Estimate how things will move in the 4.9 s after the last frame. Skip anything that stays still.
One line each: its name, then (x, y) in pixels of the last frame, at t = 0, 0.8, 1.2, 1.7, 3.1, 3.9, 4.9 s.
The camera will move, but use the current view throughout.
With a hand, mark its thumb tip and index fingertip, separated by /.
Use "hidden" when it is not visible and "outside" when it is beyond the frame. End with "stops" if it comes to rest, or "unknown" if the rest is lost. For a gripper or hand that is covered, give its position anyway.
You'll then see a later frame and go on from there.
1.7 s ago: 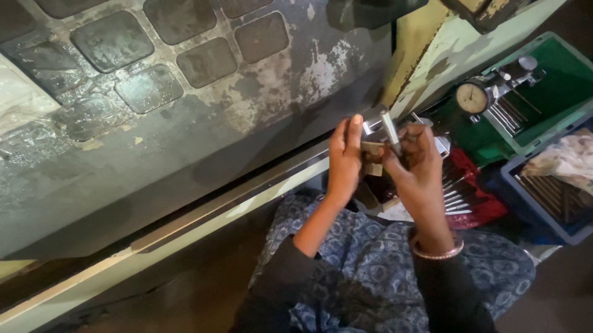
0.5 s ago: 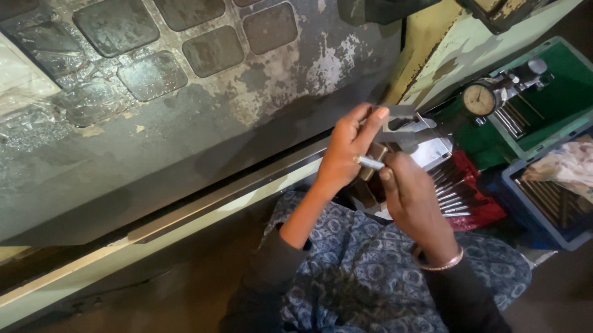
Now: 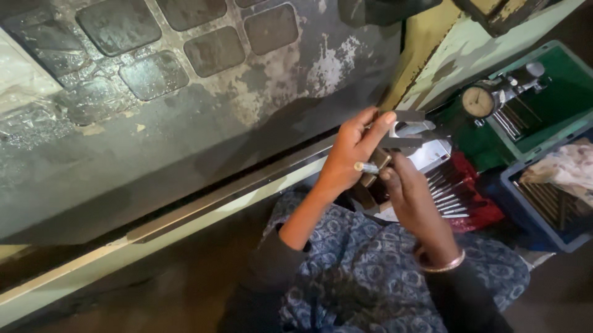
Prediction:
machined steel pin: (369, 168) (392, 169) (433, 135) (435, 123) (454, 122) (508, 108) hidden
flat steel snap gauge plate: (398, 130) (408, 143) (388, 141) (401, 135) (421, 145) stops
small brownish gauge block: (374, 166) (367, 156) hidden hidden hidden hidden hidden
left hand: (392, 117)/(390, 128) (361, 115)/(366, 127) (347, 120)/(358, 131) (380, 134)/(385, 141) (380, 156)/(384, 156) (385, 155)/(390, 155) (392, 154)/(396, 152)
right hand: (383, 169)/(385, 162) (372, 172)/(377, 175) (399, 145)/(398, 148) (411, 134)/(417, 133) (451, 128)/(463, 122) (499, 104)/(497, 123) (461, 169)/(454, 176)

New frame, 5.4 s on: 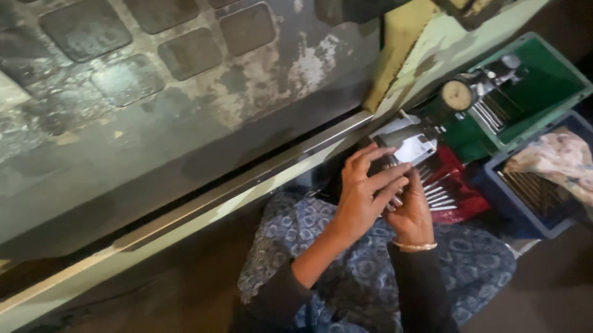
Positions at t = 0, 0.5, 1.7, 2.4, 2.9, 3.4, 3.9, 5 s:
shiny steel rod: (397, 197) (364, 189) outside outside outside outside stops
left hand: (404, 182)/(407, 164) (362, 192)/(365, 169) (274, 5)/outside (256, 18)/outside (258, 20)/outside (258, 23)/outside (258, 20)/outside (258, 23)/outside
right hand: (413, 159)/(396, 166) (375, 172)/(363, 170) outside outside outside outside outside outside

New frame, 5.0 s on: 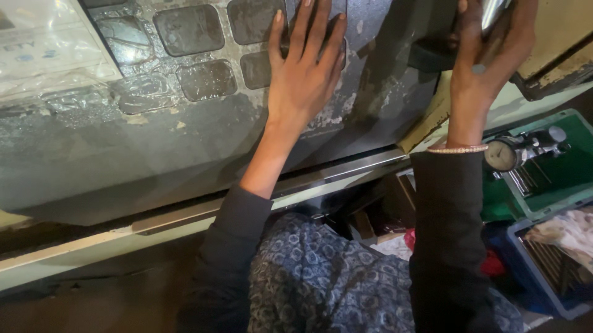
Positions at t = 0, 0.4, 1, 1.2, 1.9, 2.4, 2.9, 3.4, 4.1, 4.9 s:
right hand: (468, 8)/outside (461, 7)/outside (474, 9)/outside (468, 5)/outside (468, 18)/outside (468, 22)/outside (464, 14)/outside (463, 30)/(515, 1) (465, 26)/outside (464, 42)/(524, 9)

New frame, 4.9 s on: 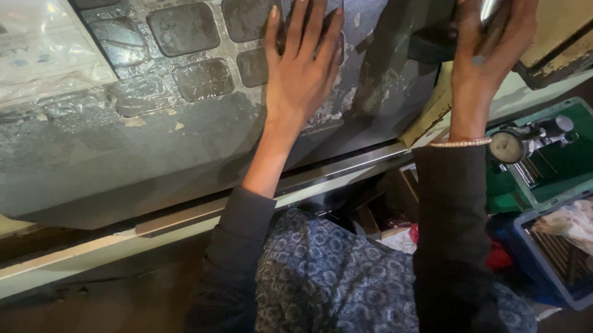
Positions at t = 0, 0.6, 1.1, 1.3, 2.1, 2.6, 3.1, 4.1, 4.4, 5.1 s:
right hand: (461, 34)/outside (458, 32)/outside (460, 39)/(514, 10) (459, 40)/(516, 7) (460, 39)/(517, 9) (458, 34)/(512, 3) (457, 42)/(516, 6) (459, 33)/(518, 2) (460, 28)/outside (456, 34)/(516, 4)

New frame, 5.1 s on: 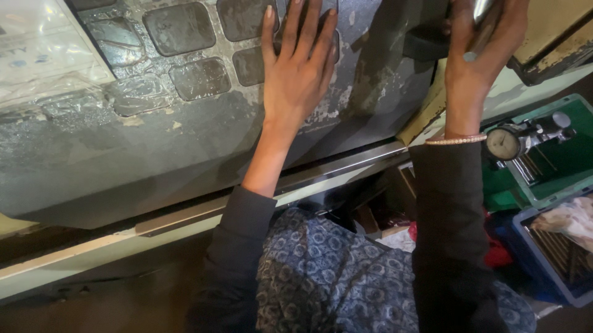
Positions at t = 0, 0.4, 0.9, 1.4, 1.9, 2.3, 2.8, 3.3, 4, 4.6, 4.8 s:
left hand: (327, 48)/(331, 10) (328, 47)/(329, 13) (329, 49)/(331, 10) (327, 49)/(330, 11) (328, 47)/(330, 14) (327, 49)/(331, 11) (327, 49)/(330, 11) (326, 50)/(330, 11) (328, 48)/(327, 12) (342, 49)/(326, 13) (345, 51)/(327, 12)

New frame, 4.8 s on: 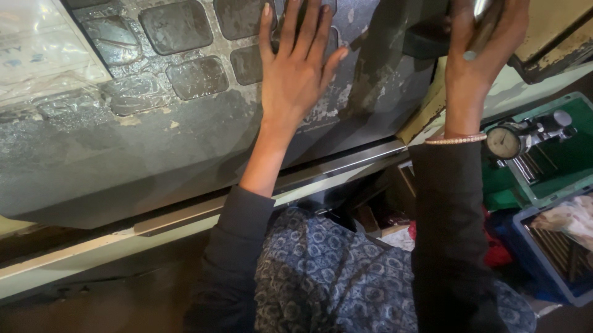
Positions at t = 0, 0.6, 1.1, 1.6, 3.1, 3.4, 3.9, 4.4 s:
shiny steel rod: (481, 20) (481, 20) (482, 20) (483, 19) (479, 29) stops
left hand: (345, 47)/(326, 8) (328, 44)/(326, 5) stops
right hand: (456, 32)/(512, 2) (457, 35)/(512, 4) (457, 36)/(515, 1) (457, 32)/outside (457, 25)/(510, 3) (457, 29)/(501, 8) (458, 30)/(494, 12) (460, 31)/(494, 18)

